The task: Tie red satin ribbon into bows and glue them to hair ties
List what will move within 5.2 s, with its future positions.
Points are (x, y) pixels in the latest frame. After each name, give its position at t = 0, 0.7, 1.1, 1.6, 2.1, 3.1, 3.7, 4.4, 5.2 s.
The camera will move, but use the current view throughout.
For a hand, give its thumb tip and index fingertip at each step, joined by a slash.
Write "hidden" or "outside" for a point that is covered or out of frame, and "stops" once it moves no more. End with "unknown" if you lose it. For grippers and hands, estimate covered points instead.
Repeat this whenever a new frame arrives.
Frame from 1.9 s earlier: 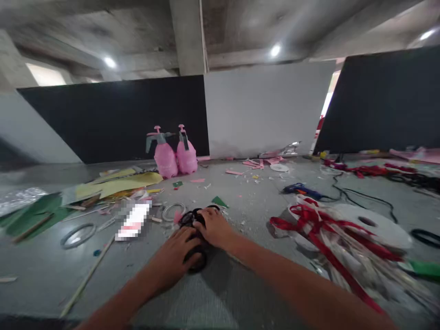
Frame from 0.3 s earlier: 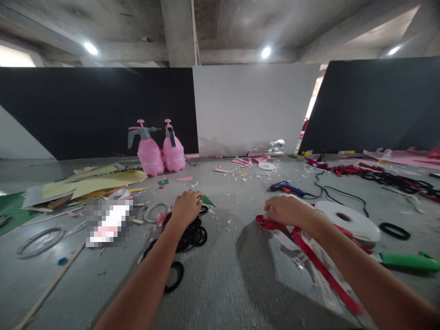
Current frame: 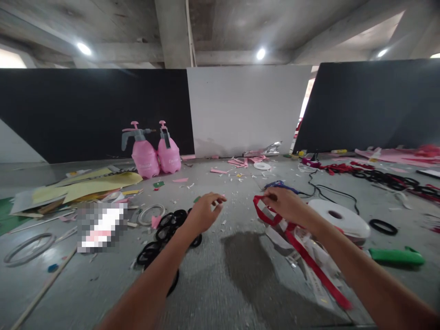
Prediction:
red satin ribbon strip: (264, 209) (252, 181) (288, 168) (275, 148) (255, 167) (222, 207) (223, 207) (219, 200) (221, 210)
left hand: (223, 205)/(226, 200) (251, 187)/(249, 192) (270, 209)/(270, 204) (277, 161)/(285, 170) (227, 186)/(224, 191) (218, 205)/(217, 210) (225, 211)/(221, 212) (216, 199)/(215, 205) (222, 204)/(219, 209)
right hand: (264, 200)/(266, 204) (268, 154)/(267, 158) (308, 129)/(312, 139) (295, 99)/(297, 109) (293, 145)/(289, 148) (228, 205)/(228, 209) (227, 205)/(230, 211) (228, 204)/(225, 206) (226, 201)/(226, 207)

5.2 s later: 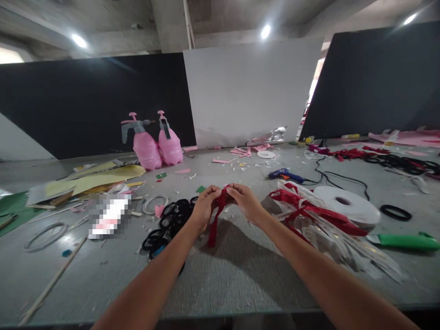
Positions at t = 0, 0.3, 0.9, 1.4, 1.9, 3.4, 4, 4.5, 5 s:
red satin ribbon strip: (221, 198) (221, 200) (220, 197) (218, 197) (224, 203) (224, 189) (227, 191) (223, 195) (222, 192)
left hand: (222, 192)/(220, 197) (220, 189)/(222, 197) (222, 191)/(220, 194) (216, 188)/(214, 191) (228, 195)/(225, 190) (218, 178)/(220, 181) (223, 184)/(224, 183) (215, 181)/(216, 182) (229, 192)/(223, 175)
right hand: (226, 189)/(226, 195) (224, 193)/(225, 198) (223, 194)/(223, 198) (219, 201)/(220, 205) (230, 187)/(227, 193) (231, 182)/(229, 184) (234, 185)/(233, 181) (231, 187)/(230, 190) (228, 191)/(225, 190)

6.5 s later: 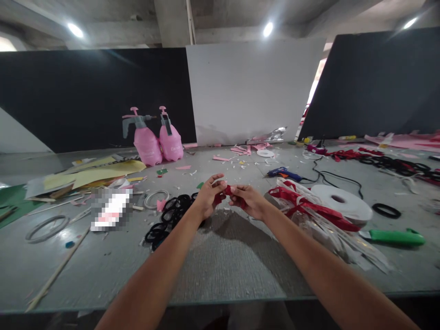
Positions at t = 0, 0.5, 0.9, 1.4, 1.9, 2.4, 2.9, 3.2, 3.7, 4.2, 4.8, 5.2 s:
red satin ribbon strip: (228, 192) (229, 187) (229, 185) (229, 185) (228, 183) (226, 184) (226, 183) (222, 184) (228, 187) (223, 185) (230, 188) (228, 186)
left hand: (228, 185)/(224, 176) (223, 186)/(227, 184) (224, 182)/(224, 183) (226, 184)/(226, 185) (220, 182)/(220, 183) (213, 178)/(214, 180) (225, 186)/(226, 182) (219, 183)/(220, 183) (226, 185)/(227, 184) (226, 184)/(223, 182) (229, 188)/(228, 192) (228, 184)/(225, 188)
right hand: (232, 190)/(229, 192) (233, 185)/(230, 187) (231, 185)/(228, 185) (232, 185)/(229, 184) (236, 187)/(232, 187) (234, 186)/(232, 191) (231, 183)/(229, 193) (228, 188)/(226, 182) (230, 188)/(229, 180) (232, 186)/(228, 183) (232, 184)/(231, 189) (231, 185)/(230, 186)

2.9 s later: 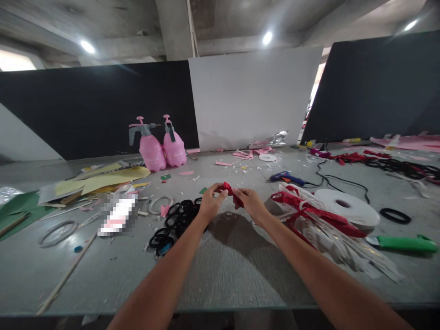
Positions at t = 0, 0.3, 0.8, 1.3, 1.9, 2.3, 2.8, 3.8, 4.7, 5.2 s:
left hand: (227, 191)/(228, 187) (221, 188)/(223, 189) (228, 190)/(229, 189) (228, 189)/(225, 188) (232, 193)/(231, 197) (230, 190)/(227, 193) (232, 191)/(228, 191) (230, 195)/(226, 185) stops
right hand: (233, 189)/(231, 198) (230, 194)/(228, 188) (232, 194)/(231, 186) (234, 192)/(231, 188) (234, 190)/(233, 195) (233, 191)/(232, 192) (233, 191)/(233, 187) (236, 188)/(236, 190) (229, 194)/(229, 191) (231, 193)/(231, 190)

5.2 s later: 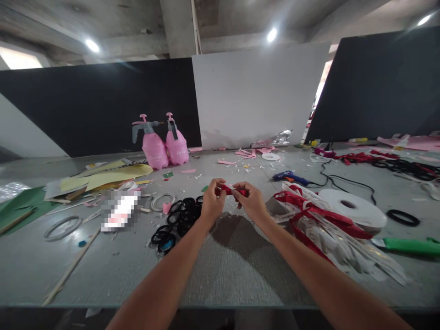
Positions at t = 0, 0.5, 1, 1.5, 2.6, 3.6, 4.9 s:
red satin ribbon strip: (227, 189) (234, 182) (234, 183) (236, 183) (237, 183) (235, 183) (232, 188)
left hand: (224, 191)/(225, 183) (228, 195)/(236, 187) (229, 194)/(234, 182) (232, 190)/(235, 183) (238, 192)/(237, 182) (237, 194)/(238, 182) (233, 187)/(235, 185)
right hand: (233, 191)/(233, 188) (240, 185)/(240, 184) (240, 186)/(240, 185) (238, 188)/(237, 185) (238, 189)/(239, 179) (240, 186)/(240, 182) (235, 191)/(233, 190)

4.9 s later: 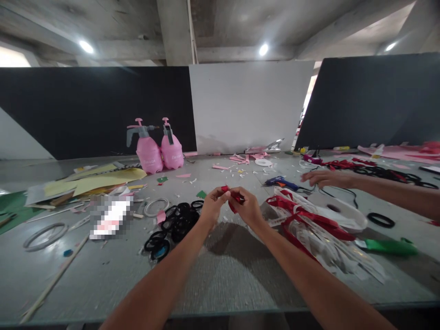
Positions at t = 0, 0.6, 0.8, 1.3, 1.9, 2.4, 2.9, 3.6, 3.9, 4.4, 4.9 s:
red satin ribbon strip: (228, 192) (225, 191) (223, 192) (228, 196) (231, 194) (224, 192) (223, 192) (220, 198) stops
left hand: (229, 192)/(230, 190) (228, 193)/(227, 186) (226, 193)/(225, 187) (228, 193)/(228, 192) (230, 194)/(230, 196) (223, 190)/(224, 191) stops
right hand: (230, 196)/(229, 195) (233, 194)/(227, 191) (232, 193)/(229, 191) (235, 190)/(233, 187) (234, 194)/(234, 186) (231, 197)/(228, 195) (232, 195)/(228, 190) (225, 201)/(221, 191) (228, 206)/(219, 192) stops

